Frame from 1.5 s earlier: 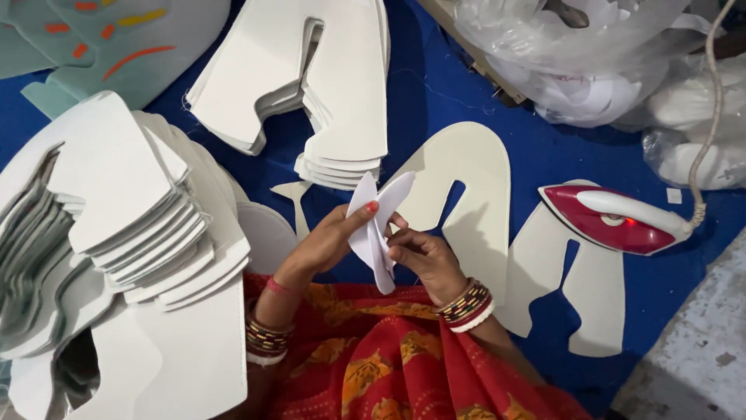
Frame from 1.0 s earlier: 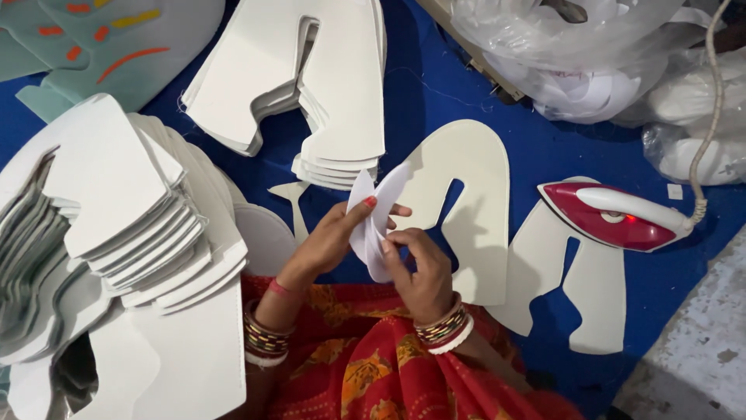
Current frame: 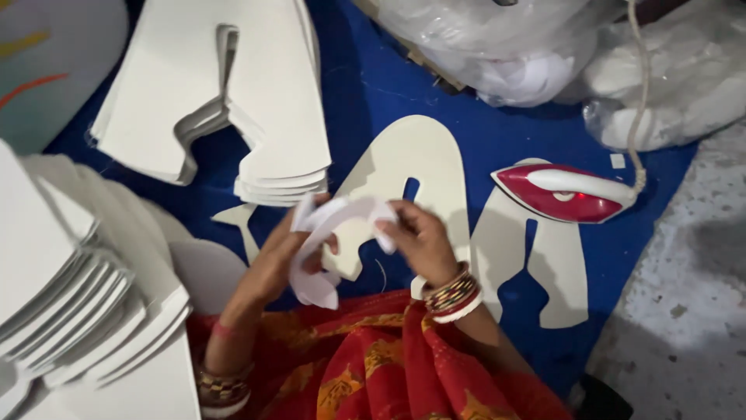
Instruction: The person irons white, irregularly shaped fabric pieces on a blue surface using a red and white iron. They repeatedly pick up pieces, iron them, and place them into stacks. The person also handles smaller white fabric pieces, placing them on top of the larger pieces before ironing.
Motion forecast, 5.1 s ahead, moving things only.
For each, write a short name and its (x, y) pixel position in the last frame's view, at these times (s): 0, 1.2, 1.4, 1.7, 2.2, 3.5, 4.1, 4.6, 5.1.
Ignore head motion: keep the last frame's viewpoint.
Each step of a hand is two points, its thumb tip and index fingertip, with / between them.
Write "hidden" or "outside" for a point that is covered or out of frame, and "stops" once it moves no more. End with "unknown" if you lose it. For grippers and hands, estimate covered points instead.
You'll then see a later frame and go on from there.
red and white iron: (563, 192) (563, 192) (563, 192) (563, 192) (554, 174) (571, 196) (539, 200) (541, 214) (555, 189)
bunch of small white fabric pieces: (310, 257) (301, 233) (301, 234) (306, 239) (300, 243) (300, 244) (310, 241) (304, 256) (304, 250)
small white crescent fabric piece: (350, 213) (416, 128) stops
left hand: (311, 234)/(330, 201) (294, 225)/(308, 188) (296, 227)/(308, 188) (306, 232)/(319, 201) (310, 231)/(315, 210) (311, 233)/(316, 211) (309, 236)/(320, 223) (308, 228)/(312, 234) (301, 228)/(311, 232)
right hand: (381, 225)/(379, 210) (383, 174)/(396, 136) (382, 172)/(395, 135) (493, 154)/(511, 139) (557, 138)/(578, 152) (595, 159)/(600, 184) (544, 179)/(557, 184) (551, 183)/(564, 189) (563, 166)/(573, 173)

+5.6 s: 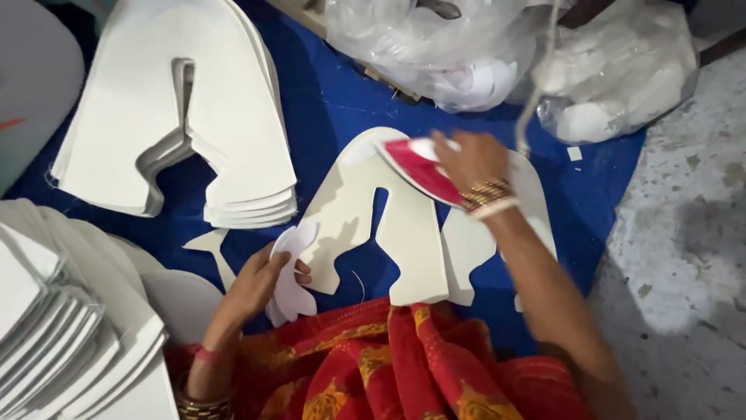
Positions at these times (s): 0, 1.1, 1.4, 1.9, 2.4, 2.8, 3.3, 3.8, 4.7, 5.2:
red and white iron: (431, 167) (390, 156) stops
bunch of small white fabric pieces: (290, 271) (289, 279) (294, 284) (300, 240) (313, 240) (296, 264) (304, 266) (294, 263) stops
small white crescent fabric piece: hidden hidden hidden hidden hidden hidden hidden (323, 254) (505, 169) (504, 169)
large white U-shaped fabric piece: (495, 228) (555, 226) (349, 69) (176, 106) stops
large white U-shaped fabric piece: (17, 266) (17, 266) (17, 266) (17, 266) outside (481, 194) (497, 239) stops
left hand: (285, 254)/(303, 248) (288, 256)/(299, 256) (295, 257)/(303, 256) (296, 251)/(302, 254) (283, 246)/(287, 249) (288, 246)/(294, 247) (296, 248)/(309, 239) (289, 243)/(295, 237) (294, 246)/(302, 242) (291, 247)/(299, 242)
right hand: (435, 135)/(454, 151) (586, 233)/(604, 220) (384, 53)/outside (100, 146)/(110, 125) outside (570, 250)/(576, 225) (451, 252)/(453, 243) (366, 285)/(353, 264) (526, 186)/(532, 180) (527, 190)/(534, 183)

